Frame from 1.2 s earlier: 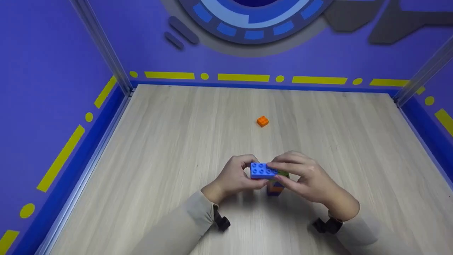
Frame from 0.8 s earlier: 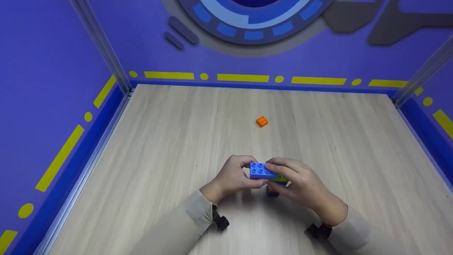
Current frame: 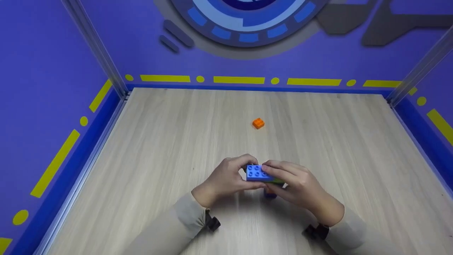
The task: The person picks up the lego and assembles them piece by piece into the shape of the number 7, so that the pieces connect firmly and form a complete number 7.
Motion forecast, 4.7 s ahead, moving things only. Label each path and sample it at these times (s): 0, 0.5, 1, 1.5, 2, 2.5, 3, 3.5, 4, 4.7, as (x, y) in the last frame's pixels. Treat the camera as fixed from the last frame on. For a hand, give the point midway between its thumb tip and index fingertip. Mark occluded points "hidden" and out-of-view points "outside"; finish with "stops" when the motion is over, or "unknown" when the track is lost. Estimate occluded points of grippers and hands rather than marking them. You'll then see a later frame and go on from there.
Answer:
small orange lego brick: (258, 123) (258, 123) (258, 123) (258, 123) (258, 123) (258, 123) (258, 123) (258, 123) (259, 129) (264, 140)
right hand: (265, 179) (265, 178) (264, 180) (265, 180) (268, 176) (268, 178) (273, 127) (265, 124) (263, 132) (267, 143)

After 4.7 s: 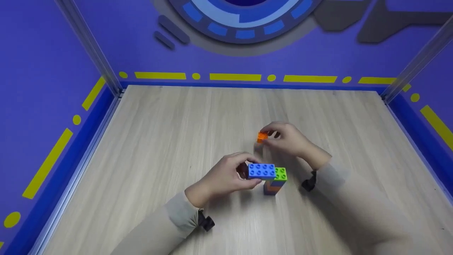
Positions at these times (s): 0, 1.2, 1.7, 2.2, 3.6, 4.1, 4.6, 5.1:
multicolored lego assembly: (268, 175) (269, 176) (269, 176) (269, 176) (269, 176) (270, 172) (268, 157) (266, 148)
small orange lego brick: (262, 137) (285, 161) (283, 171) (285, 170) (282, 171) (282, 162) (274, 143) (270, 134)
left hand: (262, 176) (263, 177) (262, 177) (263, 176) (263, 177) (261, 168) (251, 152) (248, 140)
right hand: (264, 140) (284, 165) (282, 173) (283, 174) (281, 174) (280, 166) (276, 145) (275, 137)

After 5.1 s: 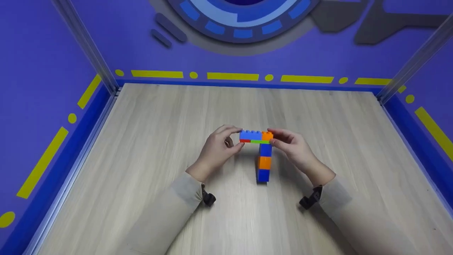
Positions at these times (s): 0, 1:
multicolored lego assembly: (263, 148) (258, 134)
small orange lego brick: (267, 135) (259, 123)
left hand: (245, 140) (240, 128)

